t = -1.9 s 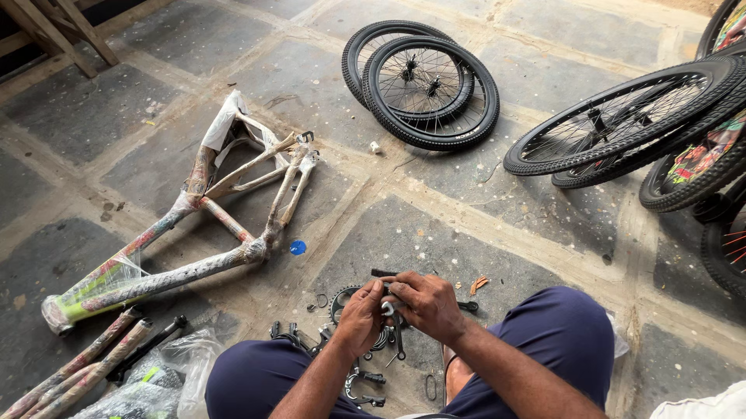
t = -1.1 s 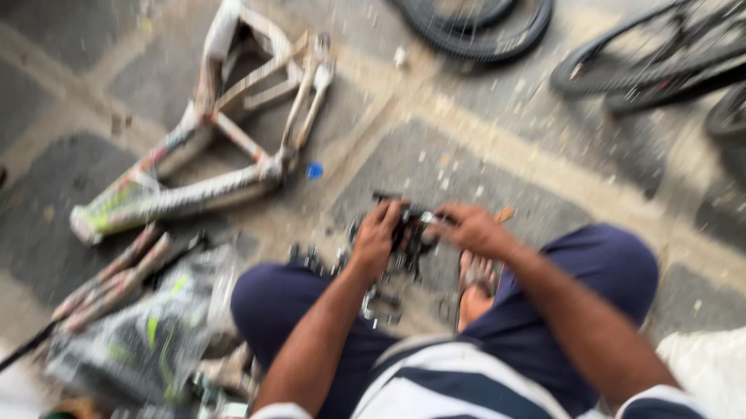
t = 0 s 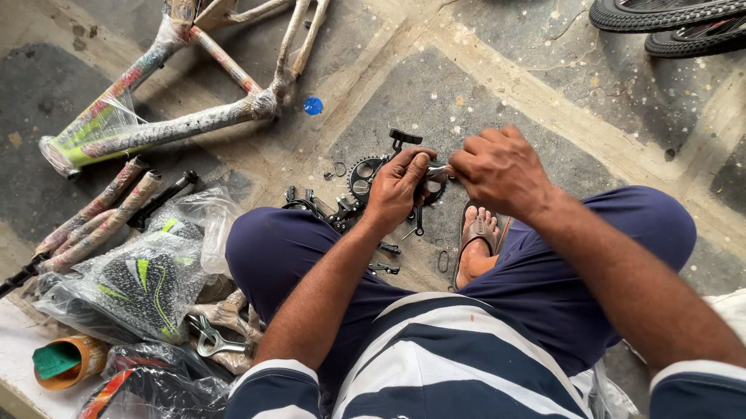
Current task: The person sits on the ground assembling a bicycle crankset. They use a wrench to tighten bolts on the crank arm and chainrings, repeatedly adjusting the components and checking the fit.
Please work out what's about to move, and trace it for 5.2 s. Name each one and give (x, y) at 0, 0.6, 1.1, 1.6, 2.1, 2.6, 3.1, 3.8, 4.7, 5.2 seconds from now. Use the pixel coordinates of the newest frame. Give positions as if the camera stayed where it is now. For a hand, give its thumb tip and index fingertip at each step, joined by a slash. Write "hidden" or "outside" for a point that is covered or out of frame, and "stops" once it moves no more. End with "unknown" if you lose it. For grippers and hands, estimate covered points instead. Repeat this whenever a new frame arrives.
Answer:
black caliper brake: (413, 163) (407, 159) (409, 162) (409, 164) (420, 169) (410, 165) (419, 156) (412, 146) (431, 164) (435, 183)
silver open-ended wrench: (445, 172) (450, 180) (442, 177) (445, 178) (444, 185) (430, 185) (478, 146) (456, 161) (454, 155) (460, 174)
left hand: (423, 155)/(436, 157) (425, 157)/(431, 158) (432, 167)/(434, 166) (426, 164)/(430, 164) (427, 170)/(432, 171) (418, 161)/(424, 167) (451, 215)/(440, 203) (402, 164)/(427, 145) (433, 186)/(432, 155) (432, 196)/(444, 171)
right hand: (446, 172)/(468, 171) (451, 186)/(454, 193) (444, 176)/(465, 170) (451, 184)/(459, 183) (437, 187)/(456, 183) (428, 183)/(440, 195) (476, 138)/(445, 146) (448, 157)/(434, 170) (473, 146)/(458, 142) (458, 173)/(473, 172)

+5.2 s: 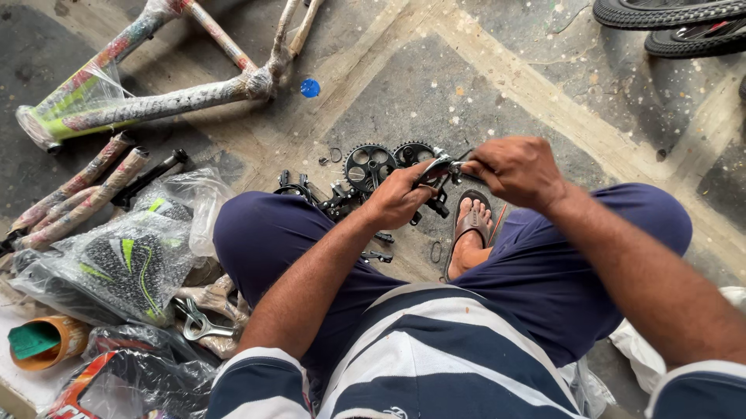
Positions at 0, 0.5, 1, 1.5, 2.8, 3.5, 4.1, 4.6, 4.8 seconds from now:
black caliper brake: (437, 175) (439, 154) (428, 139) (393, 138) (408, 140) (402, 136) (401, 139) stops
silver open-ended wrench: (463, 166) (472, 146) (461, 150) (480, 144) (446, 155) hidden hidden hidden hidden
left hand: (433, 188)/(446, 163) (432, 175)/(444, 151) (391, 130)/(434, 138) (398, 137)/(408, 136) (395, 135)/(400, 147) (371, 134)/(379, 146) (373, 144)/(380, 151) (368, 140)/(374, 150) (371, 144)/(376, 146)
right hand: (461, 166)/(476, 165) (470, 159)/(491, 157) (447, 151)/(434, 157) (461, 145)/(447, 143) (441, 143)/(429, 154) (407, 140)/(428, 154) (399, 149)/(428, 158) (402, 142)/(417, 150) (400, 144)/(420, 155)

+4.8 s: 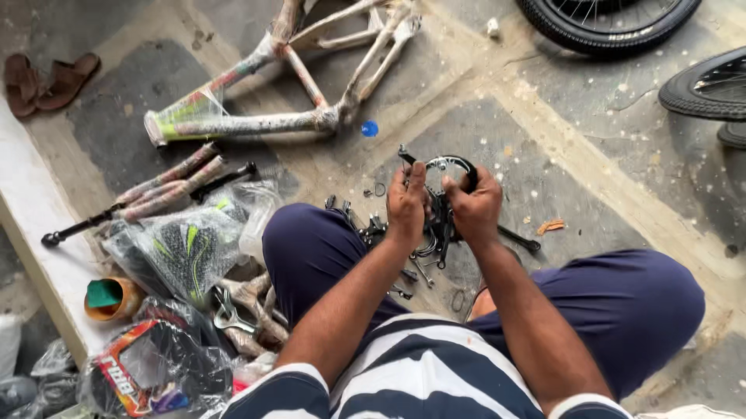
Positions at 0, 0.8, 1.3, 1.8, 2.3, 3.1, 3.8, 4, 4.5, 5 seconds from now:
black caliper brake: (443, 173) (425, 167) (460, 149) (453, 104) (430, 109) (411, 152) (406, 157) (400, 156) (400, 163) (405, 165)
silver open-ended wrench: hidden (472, 180) hidden hidden hidden (457, 178) (459, 180) (483, 180) (452, 184) (447, 193)
small thin steel spanner: (421, 271) (421, 271) (421, 271) (421, 271) (437, 254) hidden hidden hidden hidden hidden
left hand: (418, 171)/(422, 175) (415, 161)/(432, 148) (432, 152)/(430, 134) (433, 167)/(416, 144) (419, 172)/(415, 173) (435, 165)/(432, 174) (433, 164)/(434, 175) (433, 161)/(432, 173) (437, 171)/(434, 181) (438, 174)/(433, 182)
right hand: (445, 176)/(462, 189) (476, 160)/(460, 166) (467, 179)/(474, 170) (444, 264)/(442, 254) (435, 270)/(438, 260) (465, 184)/(457, 174) (461, 190)/(465, 187) (470, 193)/(468, 187) (466, 191)/(457, 183) (458, 192)/(467, 191)

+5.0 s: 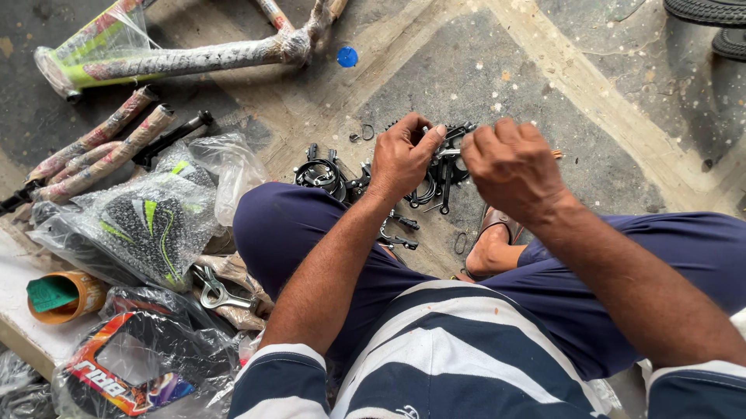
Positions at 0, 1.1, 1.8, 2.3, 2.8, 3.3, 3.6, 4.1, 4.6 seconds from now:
black caliper brake: (445, 140) (326, 149) (333, 147) stops
black caliper brake: (396, 230) (396, 230) (397, 230) (474, 175) (497, 147) (471, 145) (468, 143) (475, 146) (480, 152)
silver open-ended wrench: (457, 151) (482, 149) (488, 128) (474, 166) (496, 143) (513, 129) (525, 132) (501, 146) (494, 150)
left hand: (442, 128)/(433, 137) (332, 137)/(336, 149) (392, 217)/(387, 221) (424, 169)/(411, 169) (436, 160)/(467, 131) (427, 132)/(455, 146) (439, 133)/(460, 139) (456, 160)/(450, 150) (456, 160)/(444, 148)
right hand: (470, 149)/(480, 146) (485, 160)/(499, 164) (499, 150)/(499, 141) (452, 201)/(447, 161) (471, 153)/(458, 152) (484, 133)/(486, 124) (503, 127)/(498, 123) (486, 137)/(499, 151) (480, 145)/(497, 156)

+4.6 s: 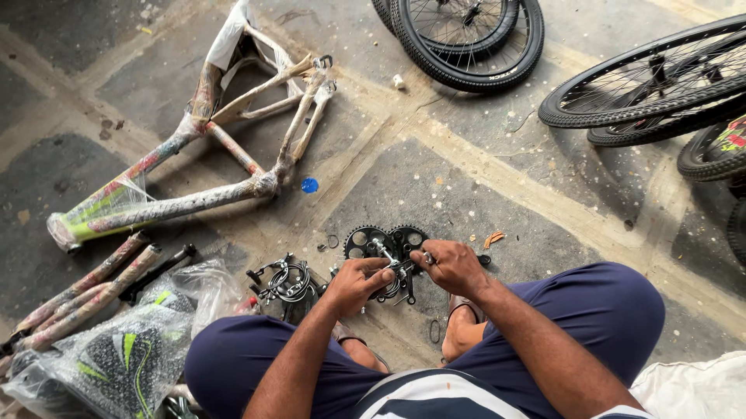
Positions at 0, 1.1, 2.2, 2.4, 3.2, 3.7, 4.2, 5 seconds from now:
black caliper brake: (396, 268) (400, 266) (388, 262) (386, 261) (400, 258) (394, 258) (393, 261) (365, 257)
left hand: (392, 273)/(387, 261) (393, 272)/(386, 261) (393, 270)/(391, 261) (393, 270)/(390, 261) (399, 271)/(393, 261) (398, 270)/(392, 259) (395, 271)/(395, 265) (360, 245)/(379, 240)
right hand: (414, 255)/(432, 261) (427, 267)/(417, 263) (416, 251)/(435, 262) (417, 254)/(431, 259) (413, 251)/(430, 256) (419, 250)/(433, 262) (417, 250)/(431, 257) (432, 272)/(425, 254)

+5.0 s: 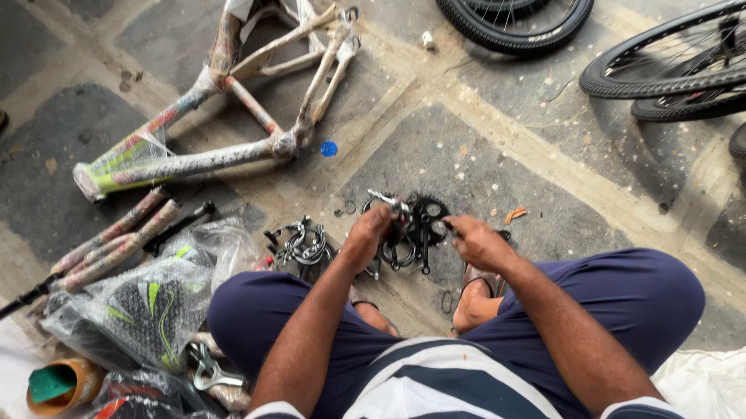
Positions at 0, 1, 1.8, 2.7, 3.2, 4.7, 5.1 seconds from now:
black caliper brake: (394, 216) (406, 210) (407, 204) (408, 201) (408, 206) (417, 218) (417, 215)
silver open-ended wrench: (448, 228) (430, 207) (429, 202) (422, 214) (437, 204) (439, 222) (436, 221)
left hand: (381, 206)/(401, 203) (411, 226)/(418, 195) (412, 221)/(414, 189) (403, 218)/(415, 185) (414, 224)/(420, 191) (420, 228)/(434, 206) (418, 229)/(430, 203)
right hand: (452, 238)/(446, 219) (436, 205)/(429, 201) (444, 203)/(429, 198) (432, 221)/(424, 224) (445, 210)/(438, 199) (441, 225)/(441, 226) (439, 219)/(434, 231)

